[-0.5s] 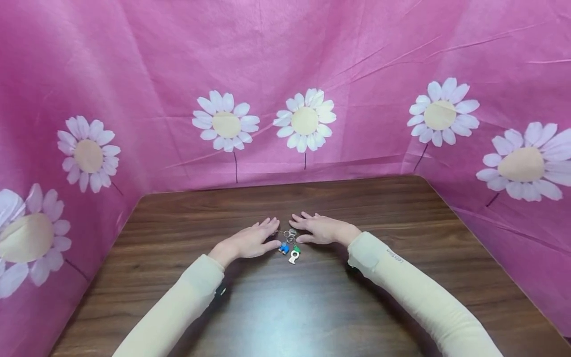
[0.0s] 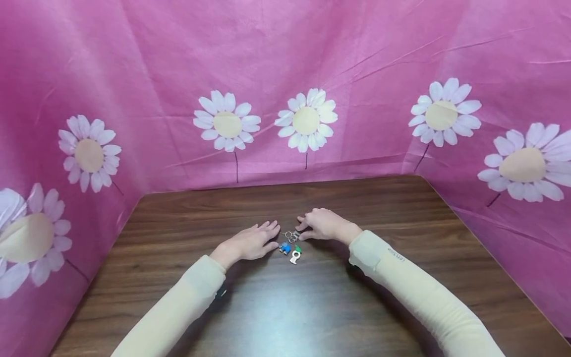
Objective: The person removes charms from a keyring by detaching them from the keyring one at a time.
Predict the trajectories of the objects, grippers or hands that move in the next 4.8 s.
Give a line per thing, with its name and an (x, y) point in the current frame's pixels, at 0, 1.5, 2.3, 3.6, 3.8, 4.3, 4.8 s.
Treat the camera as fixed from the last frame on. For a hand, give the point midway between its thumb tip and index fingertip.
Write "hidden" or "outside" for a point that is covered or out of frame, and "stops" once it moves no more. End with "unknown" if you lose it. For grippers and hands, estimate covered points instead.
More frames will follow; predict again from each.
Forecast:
left hand: (284, 237) (280, 240) (289, 244) (296, 246) stops

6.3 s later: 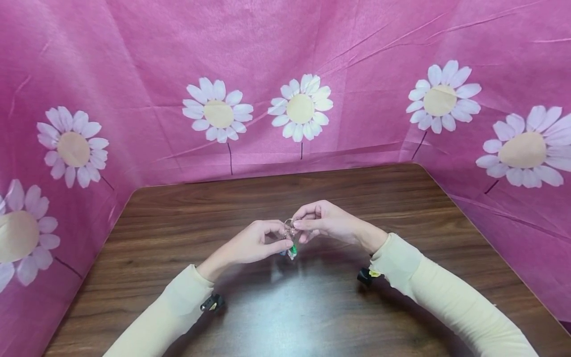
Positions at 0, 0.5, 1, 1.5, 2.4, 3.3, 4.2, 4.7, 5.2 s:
small gray and orange figure charm: hidden hidden hidden hidden hidden hidden (276, 246) (290, 247) (289, 248)
left hand: (297, 248) (298, 241) stops

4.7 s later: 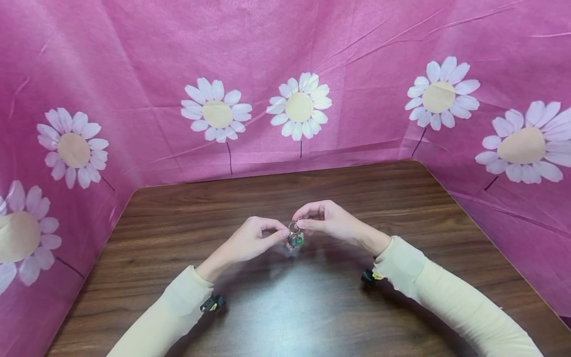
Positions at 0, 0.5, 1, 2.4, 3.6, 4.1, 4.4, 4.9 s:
small gray and orange figure charm: (289, 245) (289, 246) hidden (275, 245) (284, 244) stops

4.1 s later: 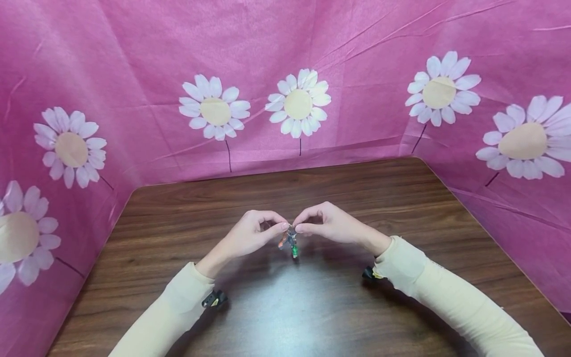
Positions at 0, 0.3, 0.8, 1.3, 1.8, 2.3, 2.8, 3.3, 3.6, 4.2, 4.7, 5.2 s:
small gray and orange figure charm: (283, 244) (284, 242) (281, 242) (282, 230) (278, 236) (275, 238) (272, 241) (268, 244) (272, 247) (275, 246) (276, 246) (288, 249)

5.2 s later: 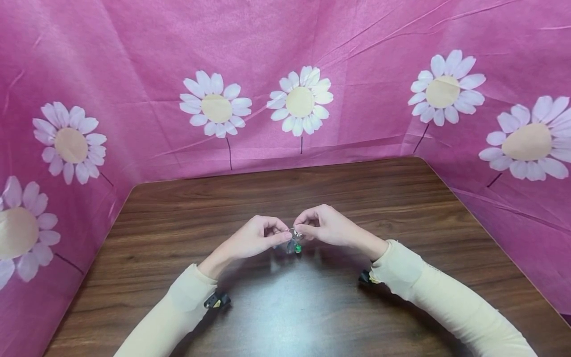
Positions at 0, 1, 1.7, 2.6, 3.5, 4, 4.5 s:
keyring with key and blue and green charms: (295, 240) (295, 252) (294, 241) (294, 241) (295, 242) (296, 247) (296, 236)
small gray and orange figure charm: (289, 248) (294, 262) hidden hidden (295, 250) (293, 255) (293, 246)

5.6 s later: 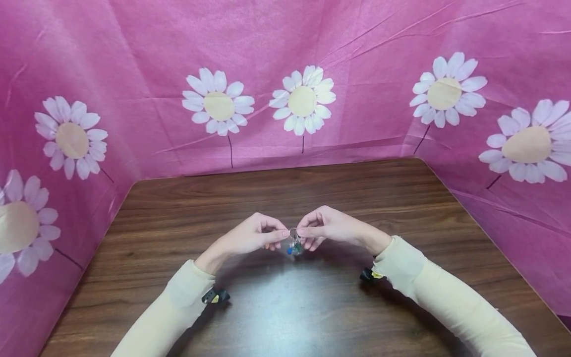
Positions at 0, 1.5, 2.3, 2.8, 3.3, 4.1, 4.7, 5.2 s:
keyring with key and blue and green charms: (294, 242) (296, 240) (295, 242) (292, 239) (297, 225) (308, 234) stops
small gray and orange figure charm: (295, 251) (272, 250) (272, 253) (270, 256) (257, 256) (204, 233) (191, 229) (188, 227)
left hand: (293, 241) (296, 240) (295, 243) (294, 249) (279, 245) (210, 217) (187, 215) (178, 217)
right hand: (302, 239) (301, 233) (302, 239) (300, 233) (305, 221) (318, 221) stops

